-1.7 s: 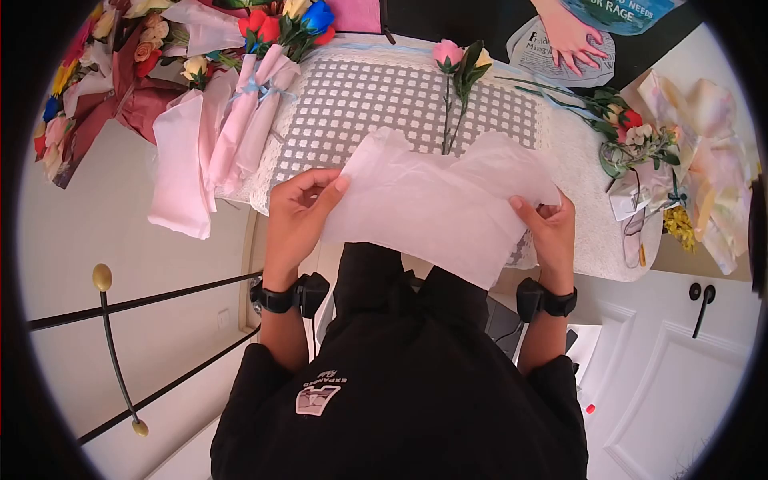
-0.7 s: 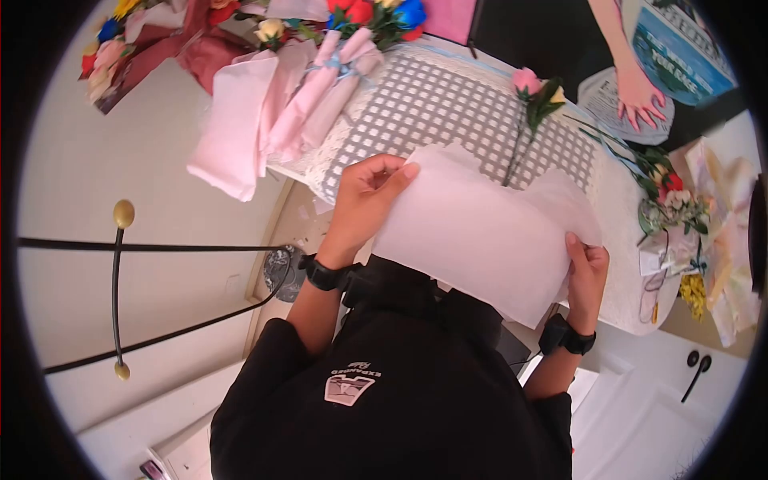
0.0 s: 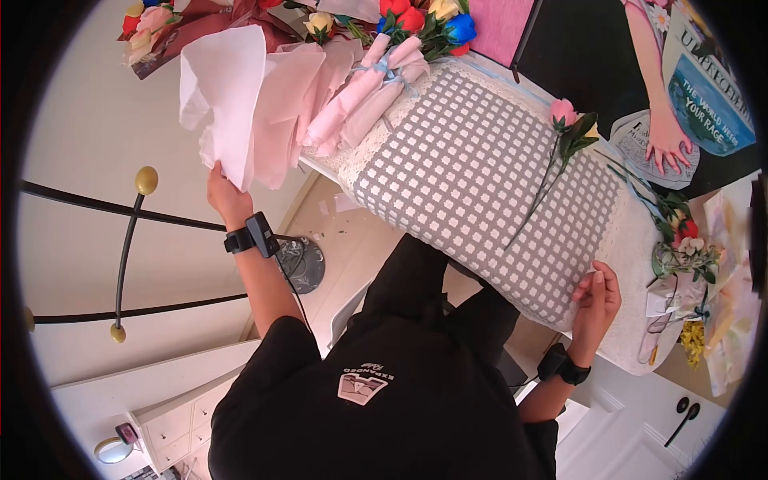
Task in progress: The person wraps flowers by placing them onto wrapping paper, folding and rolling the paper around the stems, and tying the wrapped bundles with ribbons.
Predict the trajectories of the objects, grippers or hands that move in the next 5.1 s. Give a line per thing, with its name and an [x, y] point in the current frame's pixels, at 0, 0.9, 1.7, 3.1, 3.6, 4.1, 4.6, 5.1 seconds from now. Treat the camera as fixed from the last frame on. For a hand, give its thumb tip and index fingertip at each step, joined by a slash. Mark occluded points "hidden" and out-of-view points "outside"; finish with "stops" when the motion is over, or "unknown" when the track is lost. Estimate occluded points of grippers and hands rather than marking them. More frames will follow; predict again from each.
pale pink wrapping paper sheet: [224, 102] [269, 102] [269, 81] [249, 118] [249, 118] [249, 118] [269, 104] [289, 85]
pink wrapping paper sheet: [300, 90] [300, 90] [300, 90] [300, 53] [363, 134] [559, 272] [568, 274] [569, 276]
yellow and red roses: [319, 29] [319, 29] [319, 29] hidden hidden [662, 285] [660, 298] [660, 299]
left hand: [216, 161]/[221, 154] [245, 150]/[247, 144] [250, 113]/[234, 122] [277, 92]/[288, 87] [404, 203]/[409, 187] [350, 187]/[355, 184] [238, 150]/[240, 146] [259, 117]/[235, 119]
right hand: [600, 273]/[594, 262] [599, 276]/[593, 266] [597, 277]/[591, 268] [593, 276]/[588, 269] [569, 281]/[568, 267] [577, 278]/[574, 266] [590, 279]/[583, 281] [591, 278]/[583, 280]

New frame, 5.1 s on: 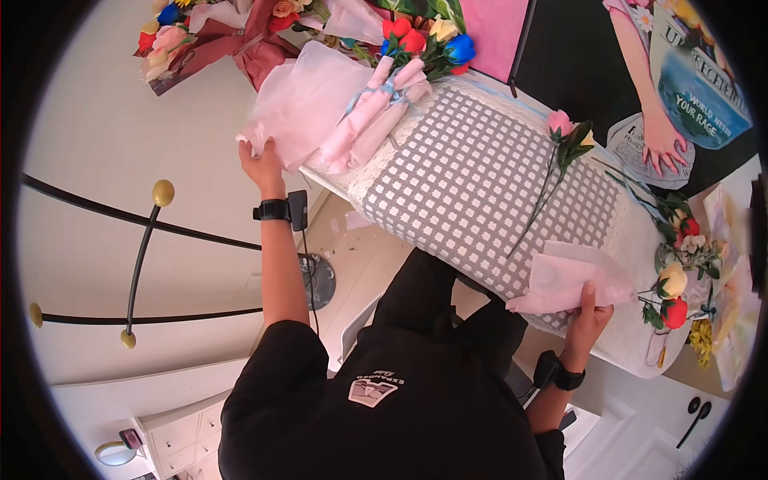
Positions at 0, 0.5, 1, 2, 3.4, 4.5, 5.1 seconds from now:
pink wrapping paper sheet: [571, 281] [566, 281] [548, 297] [525, 335] [441, 234] [464, 203] [533, 186]
yellow and red roses: [664, 299] [663, 294] [650, 275] [636, 308] [586, 155] [689, 224] [689, 224]
pink and yellow roses: [566, 144] [566, 144] [566, 144] [566, 144] [580, 149] [677, 211] [677, 211]
left hand: [272, 136]/[249, 137] [259, 130]/[236, 138] [498, 274]/[511, 254] [498, 297]/[493, 289] [406, 216]/[405, 217] [417, 204]/[417, 200] [470, 177]/[482, 191]
right hand: [592, 281]/[584, 284] [584, 282]/[583, 278] [553, 301]/[581, 253] [618, 294]/[596, 277] [560, 178]/[569, 188] [626, 206]/[617, 191] [583, 210]/[556, 171]

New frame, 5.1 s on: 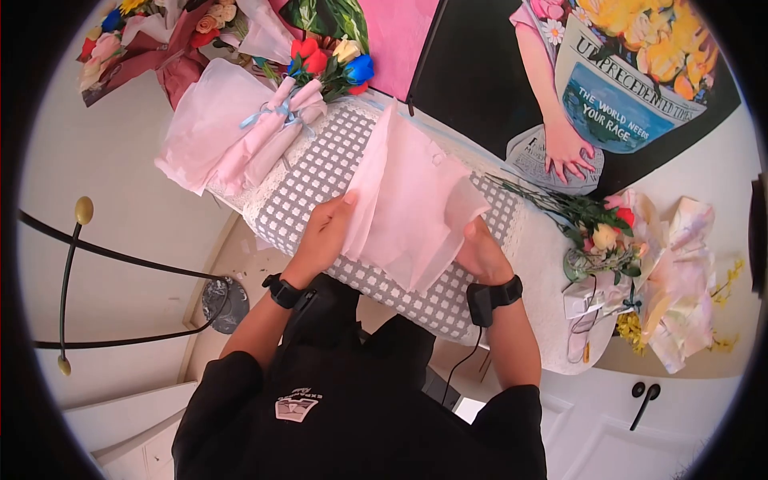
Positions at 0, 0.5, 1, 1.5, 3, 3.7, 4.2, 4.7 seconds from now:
pink wrapping paper sheet: [410, 202] [414, 207] [414, 205] [417, 204] [210, 122] stops
pink wrapping paper sheet: [266, 134] [266, 134] [266, 134] [266, 134] [266, 134] [292, 124] [447, 216] [452, 196]
blue and yellow roses: [352, 65] [352, 65] [352, 65] [352, 65] [352, 65] [478, 100] [561, 141] [569, 160]
light blue ribbon: [284, 112] [284, 112] [284, 112] [284, 112] [284, 112] [309, 92] [483, 197] [479, 180]
left hand: [350, 196]/[365, 209] [338, 188]/[359, 177] [356, 211]/[364, 195] [355, 206]/[358, 193] [235, 145]/[228, 131] [276, 151]/[289, 153] [454, 211]/[458, 200] [458, 172]/[454, 173]
right hand: [465, 222]/[442, 185] [447, 210]/[446, 179] [451, 215]/[452, 179] [456, 213]/[458, 189] [462, 200]/[450, 186] [464, 198]/[449, 187] [512, 184]/[492, 174] [514, 182]/[500, 180]

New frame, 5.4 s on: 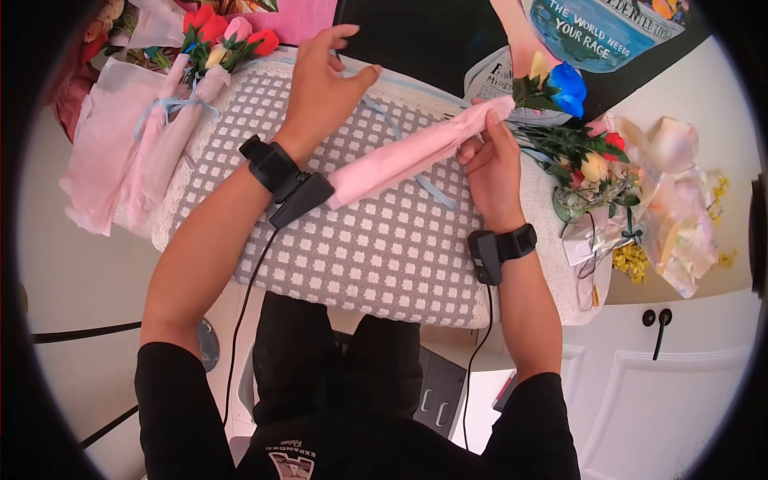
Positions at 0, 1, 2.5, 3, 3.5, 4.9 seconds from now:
pink wrapping paper sheet: [414, 154] [426, 169] [413, 195] [415, 192] [424, 195] [455, 202]
blue and yellow roses: [550, 89] [547, 71] [542, 87] [558, 102] [563, 113] [539, 93]
light blue ribbon: [386, 120] [351, 60] stops
left hand: [374, 63]/[353, 31] [434, 166]/[447, 132] [431, 158]/[446, 131] [424, 155]/[440, 127] [420, 151]/[433, 122] [408, 119]/[411, 103]
right hand: [497, 114]/[472, 103] [490, 119]/[478, 111] [480, 132]/[480, 124] [492, 123]/[492, 122] [497, 121]/[509, 139] [534, 139]/[517, 112]

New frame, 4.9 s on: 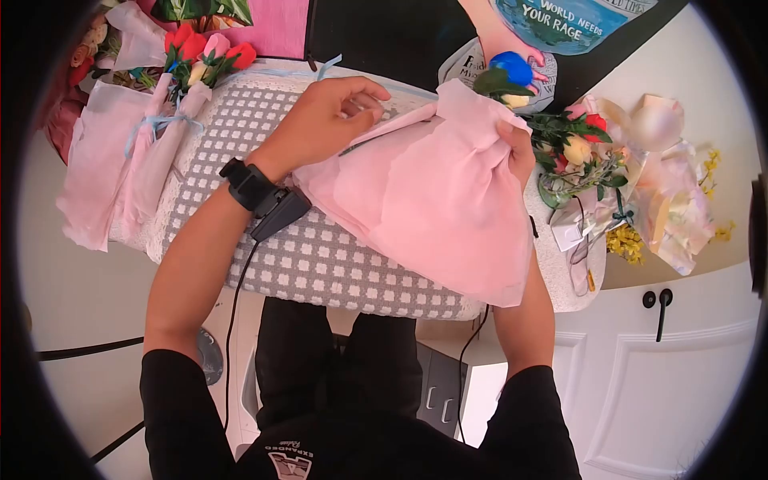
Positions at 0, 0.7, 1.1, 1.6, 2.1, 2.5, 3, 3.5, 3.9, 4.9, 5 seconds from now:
pink wrapping paper sheet: [432, 194] [434, 198] [425, 198] [378, 186] [358, 173] [356, 168] [355, 160] [346, 163] [349, 187] [359, 188] [363, 194]
blue and yellow roses: [506, 79] [483, 92] [514, 64] [485, 18] [614, 116] [597, 102] [562, 114] [576, 83] [638, 150] [626, 133] [629, 135]
left hand: [379, 118]/[382, 102] [364, 128]/[364, 123] [366, 83]/[370, 94] [419, 43]/[440, 53] [543, 168]/[556, 145] [577, 180]/[549, 161] [586, 169]/[577, 179] [588, 156]/[582, 158] [591, 157]/[585, 143] [588, 168]/[571, 162] [593, 156]/[578, 147]
right hand: [505, 124]/[487, 100] [501, 128]/[471, 106] [478, 122]/[470, 114] [437, 125]/[438, 132] [415, 146]/[425, 137] [421, 122]/[430, 127] [426, 124]/[424, 123] [413, 144]/[427, 126] [418, 144]/[419, 123] [426, 157]/[420, 128] [436, 167]/[440, 131]

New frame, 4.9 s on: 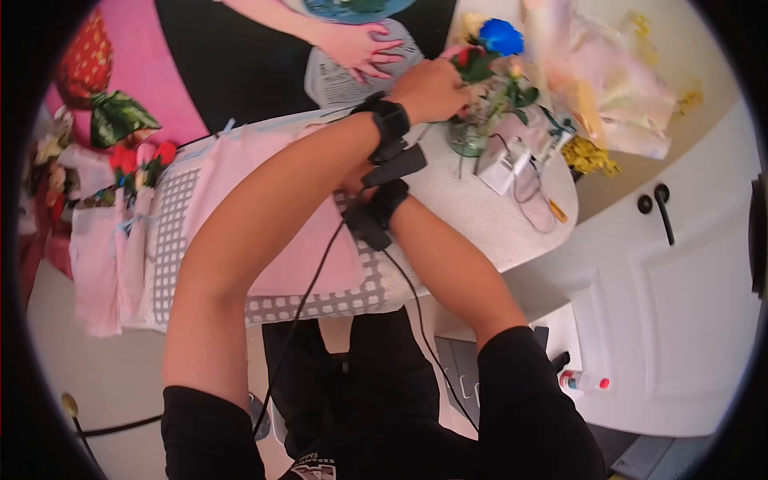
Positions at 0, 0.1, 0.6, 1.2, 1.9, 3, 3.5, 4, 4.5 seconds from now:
pink wrapping paper sheet: [278, 218] [277, 222] [269, 214] [244, 208] [83, 236] [91, 271] stops
wrapped red and pink rose bouquet: [138, 240] [138, 240] [138, 240] [138, 240] [138, 240] [135, 225] [114, 227] [217, 182] [277, 170]
left hand: [472, 99]/[455, 103] [460, 84]/[445, 84] [216, 173]/[207, 149] [159, 188]/[172, 194] [57, 294]/[62, 292] [142, 234]/[126, 218] [115, 212]/[114, 202] [219, 173]/[215, 155] [262, 147]/[269, 146]
right hand: [309, 170]/[301, 148] [313, 175]/[310, 143] [299, 136]/[303, 140] [291, 140]/[286, 134] [298, 128]/[293, 132] [299, 144]/[301, 120] [291, 145]/[288, 135] [279, 138]/[275, 150] [297, 117]/[283, 132]

